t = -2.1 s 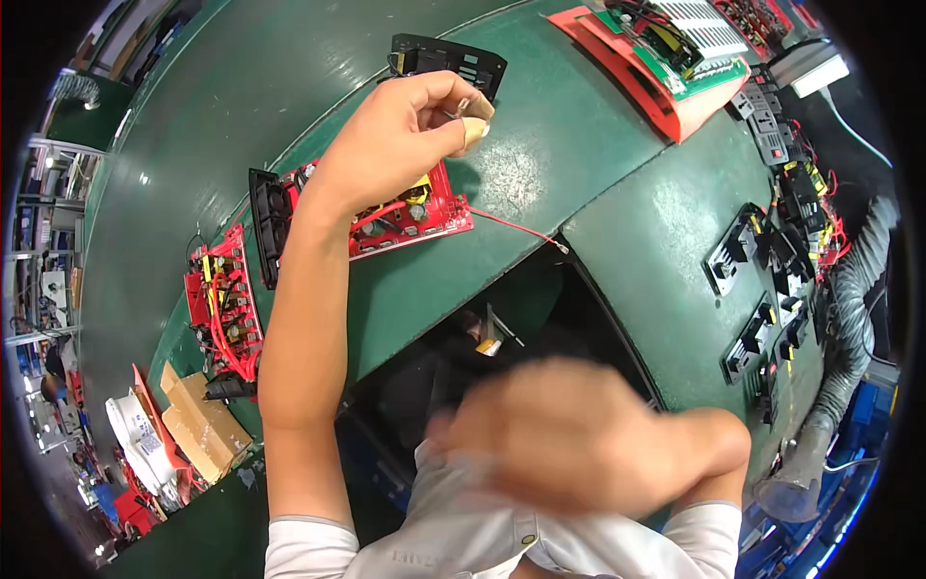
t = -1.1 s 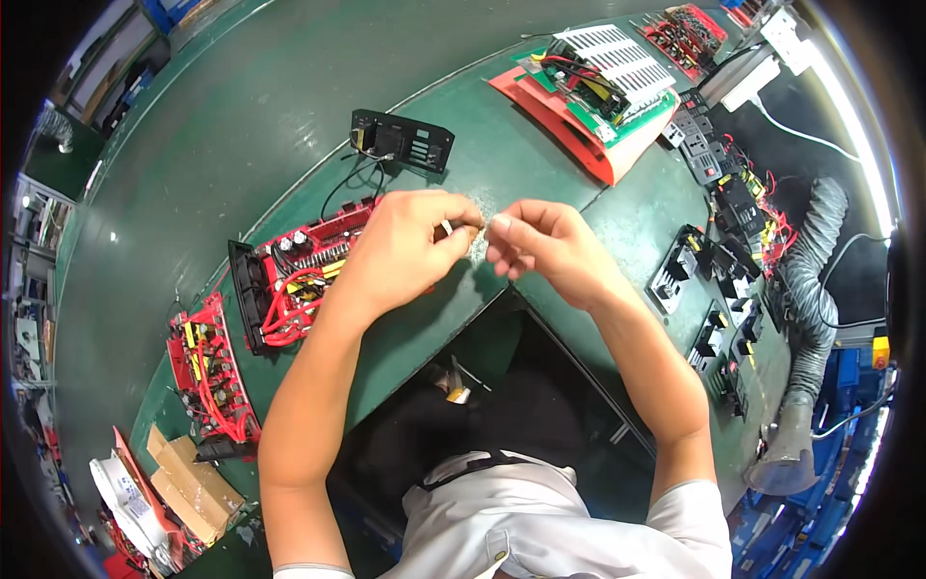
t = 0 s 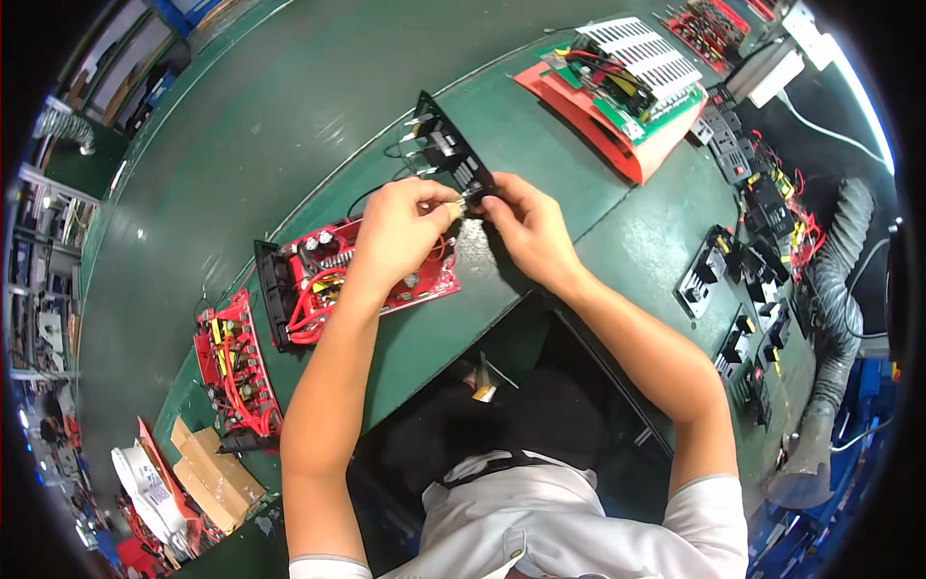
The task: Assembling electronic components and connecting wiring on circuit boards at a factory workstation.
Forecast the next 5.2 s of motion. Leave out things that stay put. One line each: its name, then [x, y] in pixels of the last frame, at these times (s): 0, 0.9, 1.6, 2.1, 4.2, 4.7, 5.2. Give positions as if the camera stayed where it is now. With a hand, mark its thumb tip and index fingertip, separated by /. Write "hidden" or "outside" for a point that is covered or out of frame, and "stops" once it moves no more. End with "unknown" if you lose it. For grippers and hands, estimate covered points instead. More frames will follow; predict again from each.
left hand: [449, 209]/[449, 198] [433, 209]/[437, 198] [406, 207]/[416, 166] [440, 192]/[440, 164] [447, 203]/[444, 188] [450, 205]/[450, 188] [434, 199]/[434, 185]
right hand: [485, 199]/[476, 183] [471, 209]/[472, 184] [445, 321]/[432, 215] outside/[352, 564] [466, 185]/[474, 171] [462, 190]/[465, 184] [466, 190]/[463, 164]

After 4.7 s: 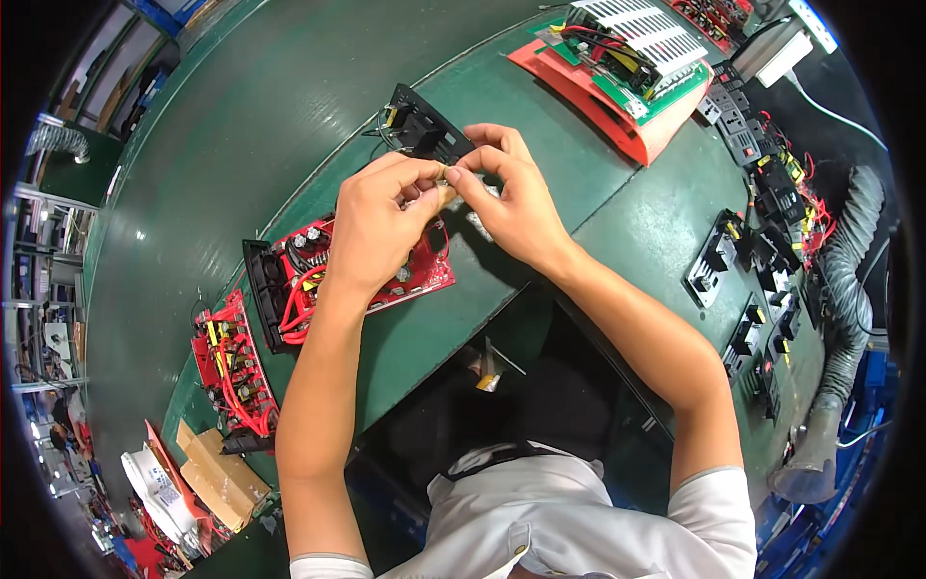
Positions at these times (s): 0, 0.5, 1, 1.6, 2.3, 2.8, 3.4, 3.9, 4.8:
red circuit board with wires and fan panel: [327, 272] [327, 272] [327, 272] [327, 272] [327, 272] [354, 268] [356, 267] [318, 278] [354, 266]
left hand: [440, 192]/[440, 175] [423, 186]/[423, 172] [419, 189]/[422, 176] [424, 190]/[422, 178] [419, 193]/[413, 171] [279, 254]/[233, 215] [279, 279]/[237, 236] [433, 206]/[423, 189] [283, 259]/[251, 225]
right hand: [452, 176]/[457, 169] [458, 176]/[454, 148] [460, 186]/[452, 150] [459, 185]/[450, 147] [458, 192]/[451, 160] [466, 184]/[471, 160] [461, 181]/[457, 153] [458, 196]/[453, 167] [467, 185]/[470, 162]

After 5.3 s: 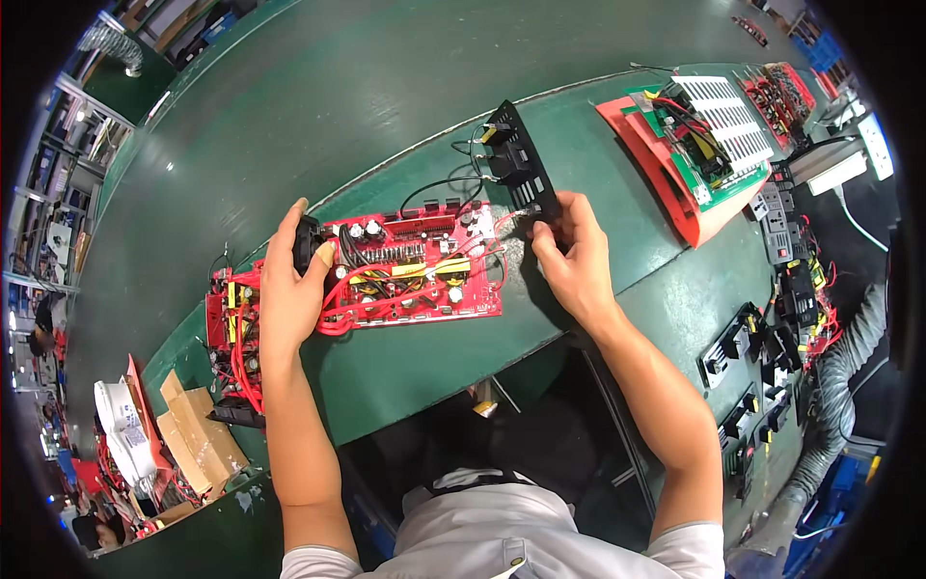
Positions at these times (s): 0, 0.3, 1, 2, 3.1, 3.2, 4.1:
black plastic socket panel: [522, 162] [519, 163] [513, 141] stops
left hand: [325, 245]/[300, 201] [325, 245]/[303, 202] [323, 252]/[279, 204] [401, 268]/[402, 223] [456, 240]/[462, 192] [449, 219]/[449, 197] [438, 204]/[431, 179]
right hand: [539, 223]/[543, 203] [541, 217]/[554, 185] outside [482, 247]/[467, 225] [476, 210]/[459, 195] [480, 201]/[457, 182] [466, 215]/[460, 200]

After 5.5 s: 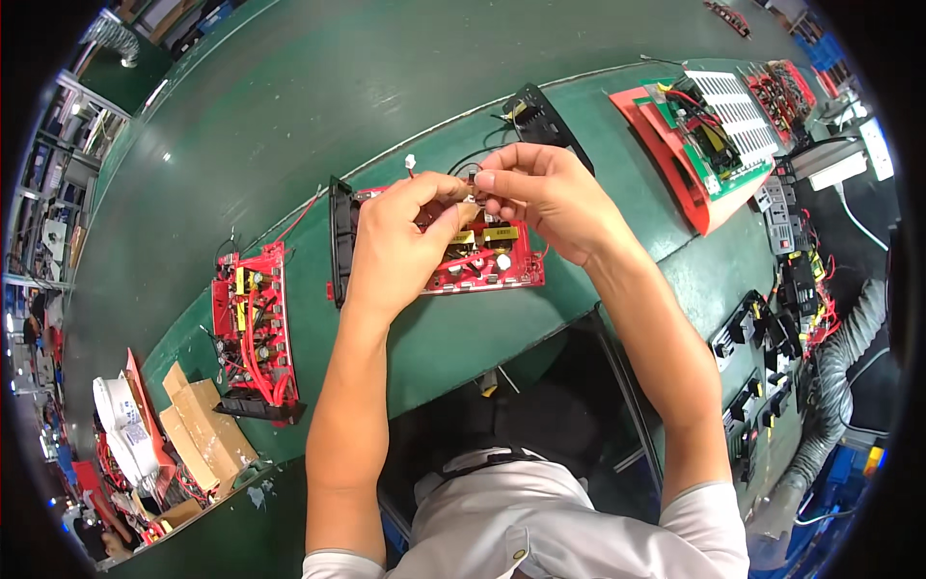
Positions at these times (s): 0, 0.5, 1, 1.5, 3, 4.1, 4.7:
left hand: [466, 211]/[462, 190] [468, 219]/[473, 204] [465, 217]/[475, 202] [488, 249]/[475, 211] [499, 261]/[481, 214] [473, 216]/[465, 204] [470, 206]/[471, 196]
right hand: [481, 175]/[478, 173] [491, 201]/[484, 200] [487, 193]/[488, 199] [507, 198]/[513, 192] [497, 205]/[504, 201] [515, 183]/[505, 168] [495, 208]/[483, 194]

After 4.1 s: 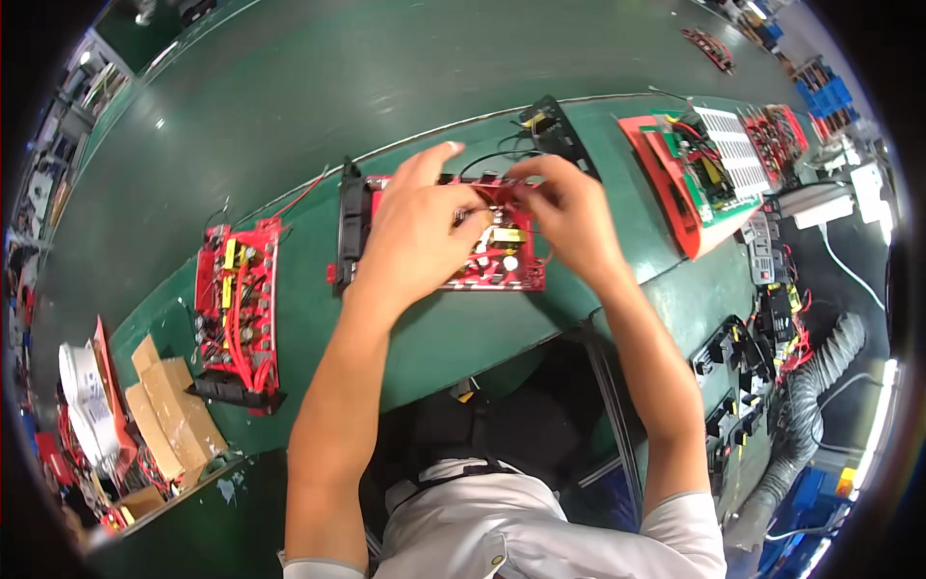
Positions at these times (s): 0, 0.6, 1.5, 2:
right hand: [520, 190]/[512, 174] [505, 210]/[492, 196] [505, 191]/[499, 185] [501, 196]/[498, 192]

